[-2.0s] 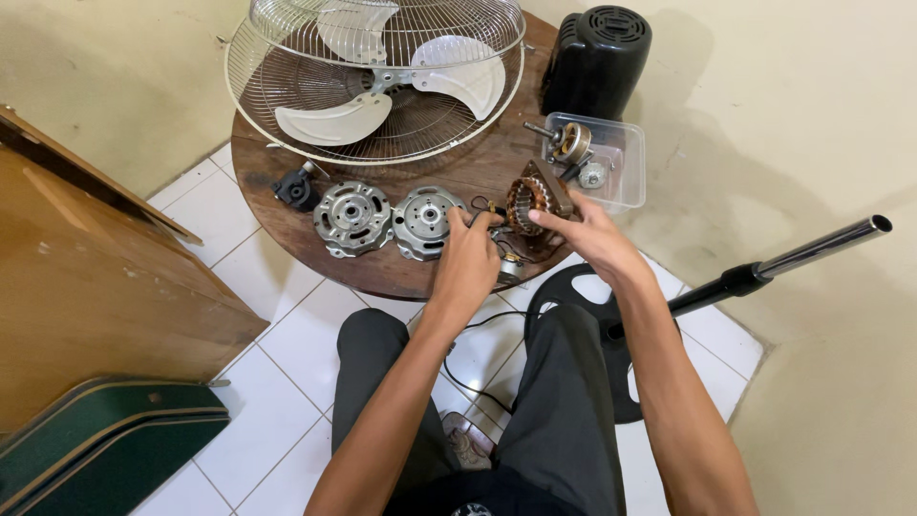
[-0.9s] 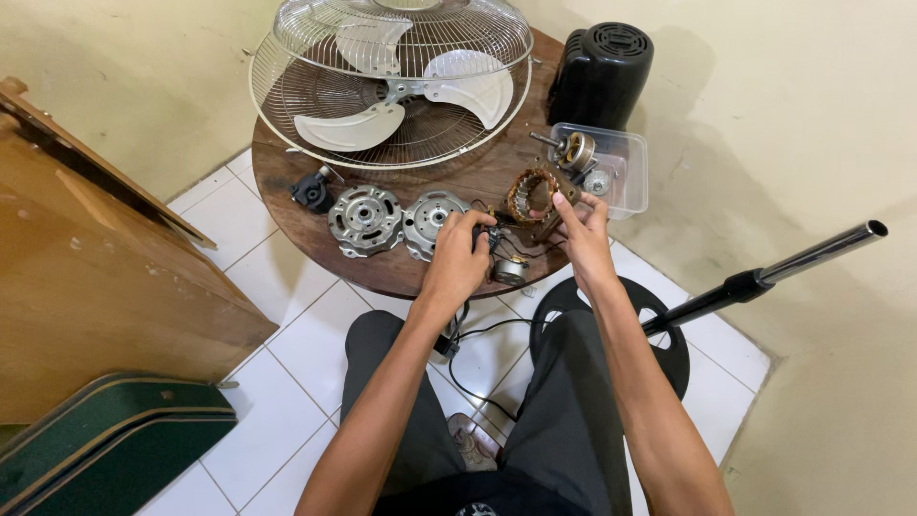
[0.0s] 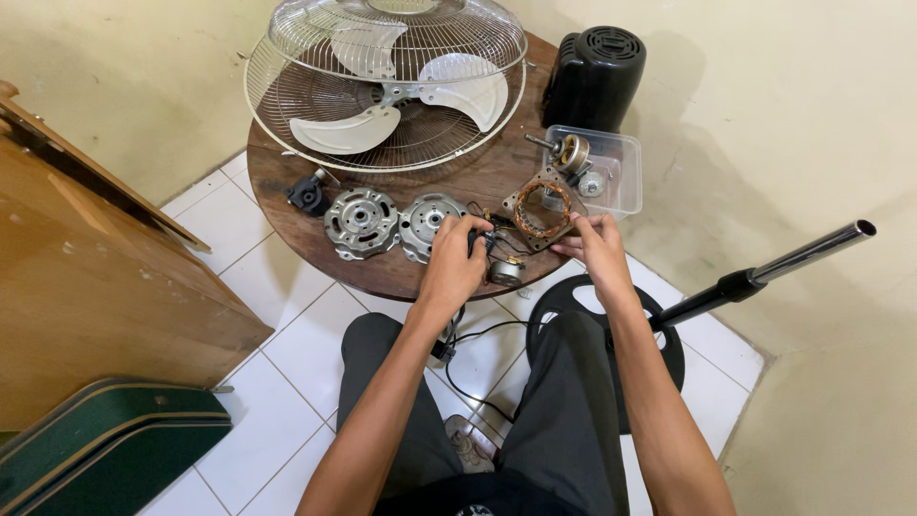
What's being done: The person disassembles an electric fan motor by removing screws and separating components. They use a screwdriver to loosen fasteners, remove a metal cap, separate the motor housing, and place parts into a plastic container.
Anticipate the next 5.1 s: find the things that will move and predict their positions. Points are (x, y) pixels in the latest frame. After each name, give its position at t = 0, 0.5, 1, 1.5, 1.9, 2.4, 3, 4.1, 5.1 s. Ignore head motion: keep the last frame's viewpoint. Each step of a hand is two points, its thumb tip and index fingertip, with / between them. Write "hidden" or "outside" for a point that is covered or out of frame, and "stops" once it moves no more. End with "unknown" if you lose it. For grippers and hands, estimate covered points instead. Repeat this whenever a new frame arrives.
black switch box with cable: (443, 351) (443, 351) (443, 351) (443, 351) (449, 346) (472, 350) (495, 350) (495, 269) (564, 231)
left hand: (481, 238)/(486, 224) (481, 246)/(486, 231) (481, 248)/(487, 229) (485, 236)/(485, 213) (493, 210)/(482, 188) (504, 257)/(511, 253) (496, 167)/(507, 154) (452, 167)/(484, 179) (477, 189)/(463, 155)
right hand: (578, 214)/(580, 223) (566, 208)/(560, 211) (554, 210)/(546, 219) (504, 271)/(505, 260) (473, 284)/(486, 271) (513, 188)/(500, 201) (515, 255)/(498, 253) (526, 248)/(502, 242) (554, 246)/(593, 183)

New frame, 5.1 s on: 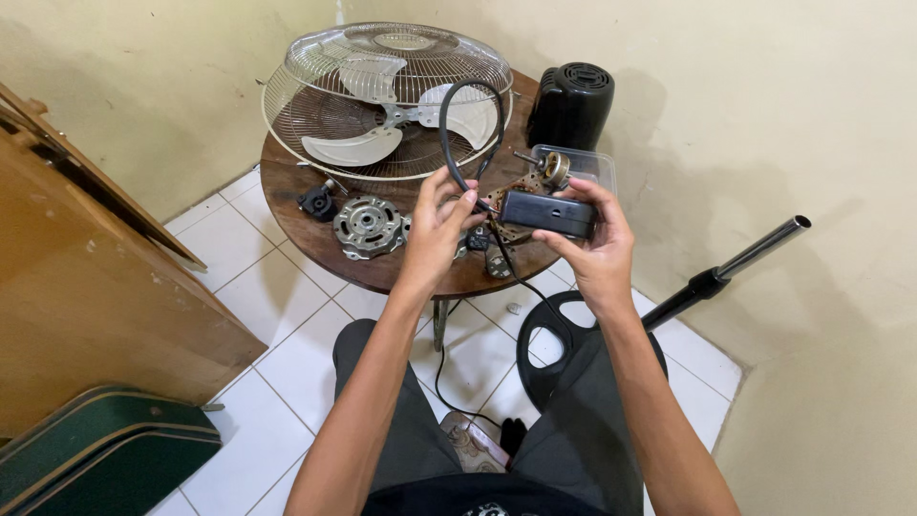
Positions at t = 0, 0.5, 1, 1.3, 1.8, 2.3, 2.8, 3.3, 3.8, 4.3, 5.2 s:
black switch box with cable: (547, 215) (530, 236) (537, 231) (531, 232) (530, 228) (546, 227) (561, 224) (561, 223) (538, 229) (532, 220) (541, 210)
left hand: (471, 191)/(458, 163) (527, 256)/(524, 207) (543, 266)/(519, 201) (538, 255)/(508, 214) (520, 241)/(511, 213) (504, 234)/(507, 191) (492, 210)/(538, 211) (494, 207)/(536, 209) (535, 258)/(529, 205) (509, 247)/(500, 204) (535, 213)/(526, 168)
right hand: (539, 238)/(570, 183) (520, 273)/(547, 198) (545, 264)/(567, 200) (538, 260)/(559, 200) (533, 251)/(557, 195) (551, 251)/(577, 193) (617, 216)/(579, 188) (603, 218)/(557, 200) (591, 219)/(543, 212) (542, 253)/(568, 203) (557, 226)/(537, 203)

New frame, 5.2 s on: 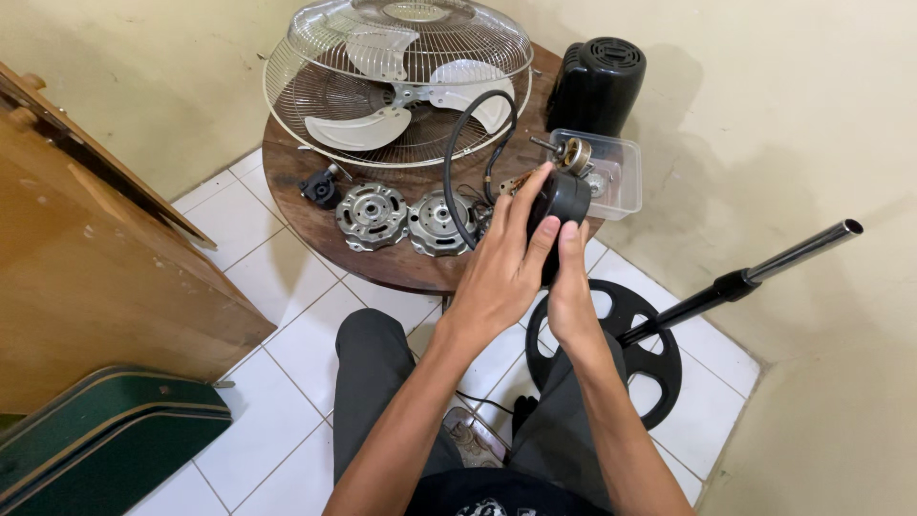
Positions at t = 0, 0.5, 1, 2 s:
black switch box with cable: (559, 212) (523, 188) (518, 194) (517, 222)
left hand: (552, 216)/(543, 164) (522, 172)/(513, 159) (511, 181)/(503, 162) (496, 180)/(522, 164)
right hand: (575, 227)/(554, 199) (542, 196)/(518, 190) (540, 205)/(516, 197) (525, 224)/(535, 174)

